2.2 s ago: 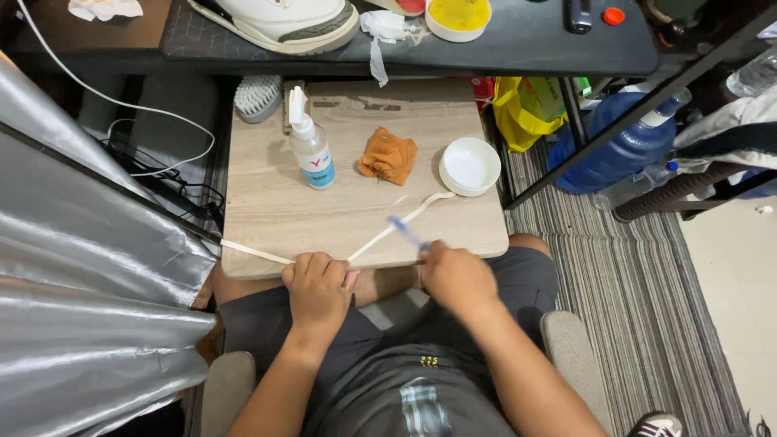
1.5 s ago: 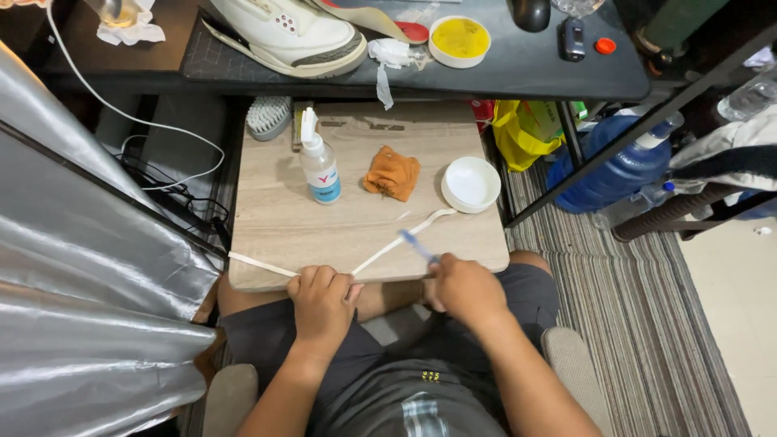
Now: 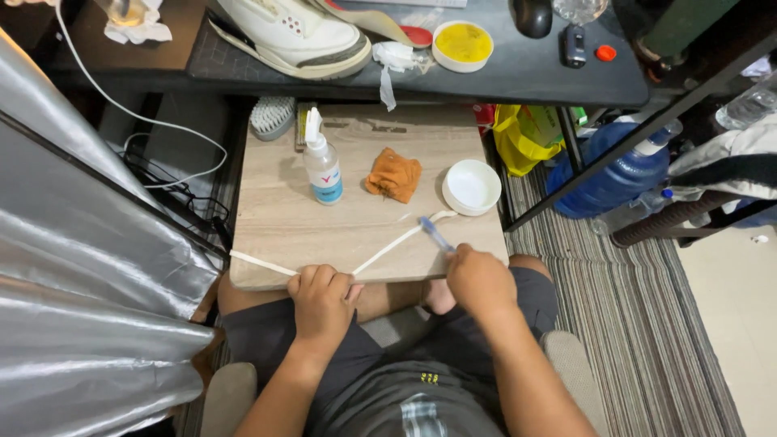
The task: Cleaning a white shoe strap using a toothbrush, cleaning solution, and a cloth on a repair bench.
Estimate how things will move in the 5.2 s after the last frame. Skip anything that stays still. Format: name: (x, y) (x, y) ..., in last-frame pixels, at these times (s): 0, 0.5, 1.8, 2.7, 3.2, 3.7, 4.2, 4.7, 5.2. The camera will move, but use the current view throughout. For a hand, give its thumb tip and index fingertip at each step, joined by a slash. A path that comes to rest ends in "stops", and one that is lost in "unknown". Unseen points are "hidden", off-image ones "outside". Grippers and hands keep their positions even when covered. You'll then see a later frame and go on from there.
blue toothbrush: (442, 242) (428, 248) (408, 262) (437, 244) (409, 259) (385, 280) (413, 256) (441, 244) (399, 263)
right hand: (457, 259)/(463, 264) (441, 270)/(450, 273) (424, 280)/(432, 283) (449, 259)/(458, 264) (425, 276)/(434, 280) (402, 293)/(410, 297) (427, 280)/(437, 279) (455, 262)/(463, 268) (412, 280)/(425, 282)

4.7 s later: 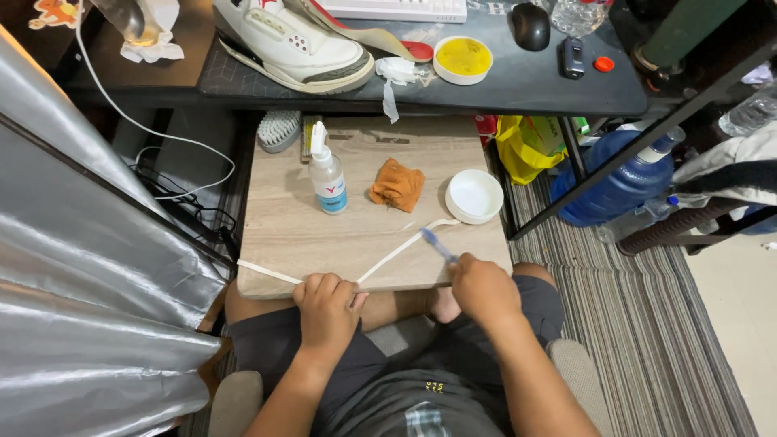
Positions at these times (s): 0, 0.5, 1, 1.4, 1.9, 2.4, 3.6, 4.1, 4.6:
blue toothbrush: (444, 251) (403, 270) (385, 291) (426, 256) (428, 256) (403, 277) (391, 294) (429, 263) (437, 248)
right hand: (459, 269)/(467, 274) (416, 286)/(429, 289) (402, 305)/(413, 308) (440, 283)/(451, 282) (439, 274)/(452, 279) (418, 294)/(429, 297) (406, 306)/(414, 308) (447, 282)/(454, 286) (448, 263)/(458, 268)

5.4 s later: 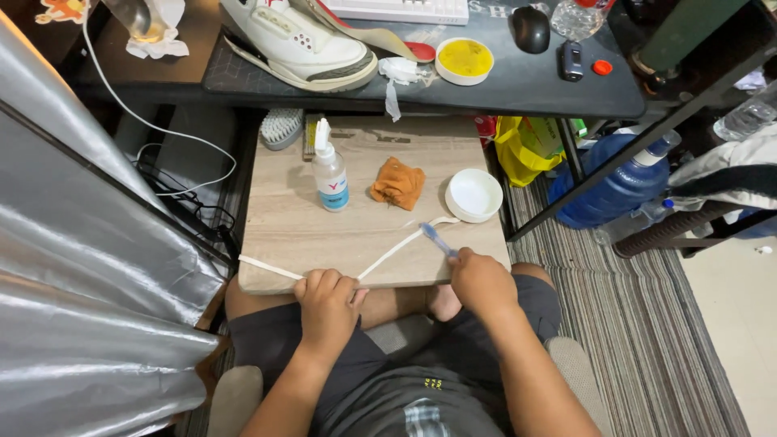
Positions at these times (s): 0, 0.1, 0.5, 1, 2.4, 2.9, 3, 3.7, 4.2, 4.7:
blue toothbrush: (443, 245) (439, 247) (407, 270) (389, 281) (401, 281) (416, 268) (431, 256) (433, 252) (426, 255) (398, 278)
right hand: (454, 262)/(464, 267) (450, 264)/(461, 268) (420, 286)/(433, 289) (407, 298)/(414, 301) (418, 292)/(423, 294) (426, 281)/(438, 285) (441, 275)/(453, 277) (445, 267)/(457, 271) (438, 269)/(449, 272) (413, 292)/(424, 294)

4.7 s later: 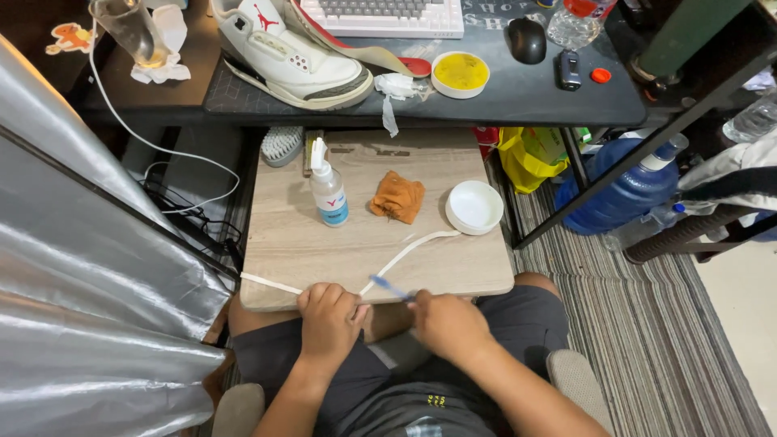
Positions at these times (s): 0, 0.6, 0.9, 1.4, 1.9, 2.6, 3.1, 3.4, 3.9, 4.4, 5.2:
blue toothbrush: (398, 293) (397, 297) (433, 266) (408, 286) (388, 303) (385, 306) (443, 260) (392, 302) (413, 285) (456, 254) (428, 272)
right hand: (413, 307)/(425, 308) (410, 314)/(420, 314) (444, 282)/(456, 286) (421, 303)/(435, 303) (403, 320)/(415, 316) (401, 323)/(412, 320) (457, 276)/(468, 280) (409, 323)/(419, 315) (416, 307)/(440, 303) (467, 267)/(475, 274) (440, 302)/(453, 296)

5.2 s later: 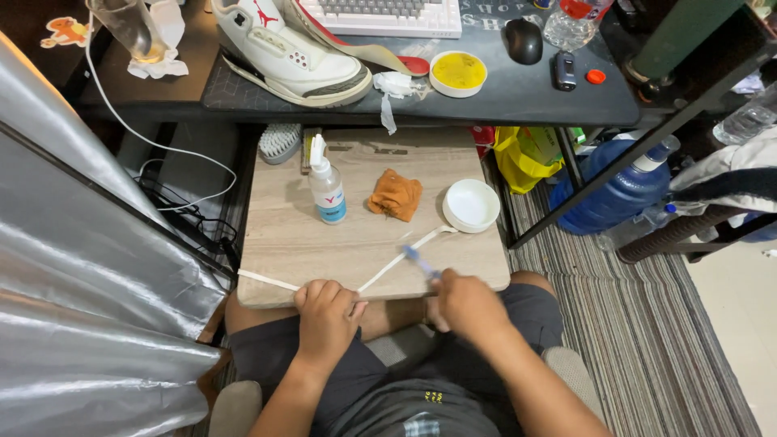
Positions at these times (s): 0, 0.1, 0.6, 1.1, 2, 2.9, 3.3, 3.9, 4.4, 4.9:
blue toothbrush: (426, 267) (407, 282) (451, 257) (425, 269) (441, 258) (309, 226) (322, 232) stops
orange cloth: (395, 194) (395, 194) (395, 194) (395, 194) (395, 194) (395, 194) (395, 194) (375, 273) (375, 275) (406, 247)
flat white shoelace: (363, 288) (363, 287) (362, 289) (362, 287) (361, 288) (295, 289) (360, 289) (361, 289) (359, 291) (363, 286)
right hand: (438, 298)/(450, 292) (417, 297)/(429, 305) (456, 271)/(469, 280) (439, 293)/(448, 295) (451, 273)/(464, 278) (333, 244)/(321, 226) (359, 218)/(358, 227) (392, 294)/(377, 279) (379, 305)/(377, 289) (410, 265)/(408, 256)

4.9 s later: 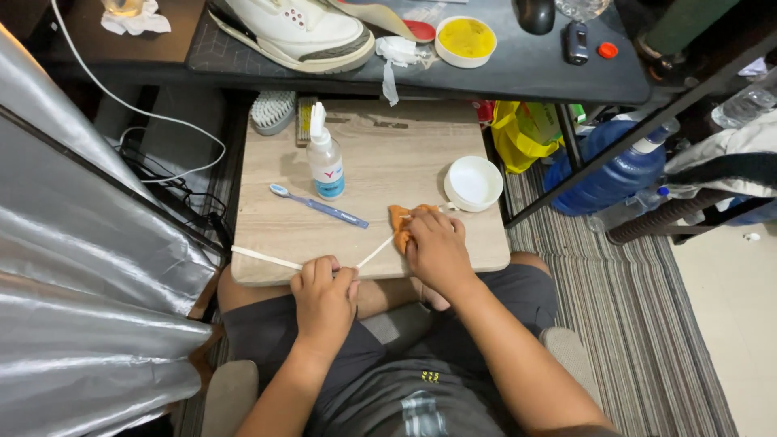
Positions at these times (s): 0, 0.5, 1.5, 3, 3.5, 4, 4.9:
orange cloth: (407, 225) (396, 213) (443, 252) (358, 270) (412, 237) (367, 258) hidden
left hand: (358, 282)/(352, 278) (358, 284)/(352, 278) (365, 285)/(353, 275) (346, 276)/(344, 260) (341, 278)/(344, 261) (341, 279)/(344, 260) (349, 280)/(347, 263)
right hand: (410, 243)/(409, 234) (402, 223)/(395, 215) (441, 245)/(452, 242) (359, 282)/(356, 269) (409, 245)/(409, 238) (367, 267)/(366, 259) (395, 242)/(396, 238)

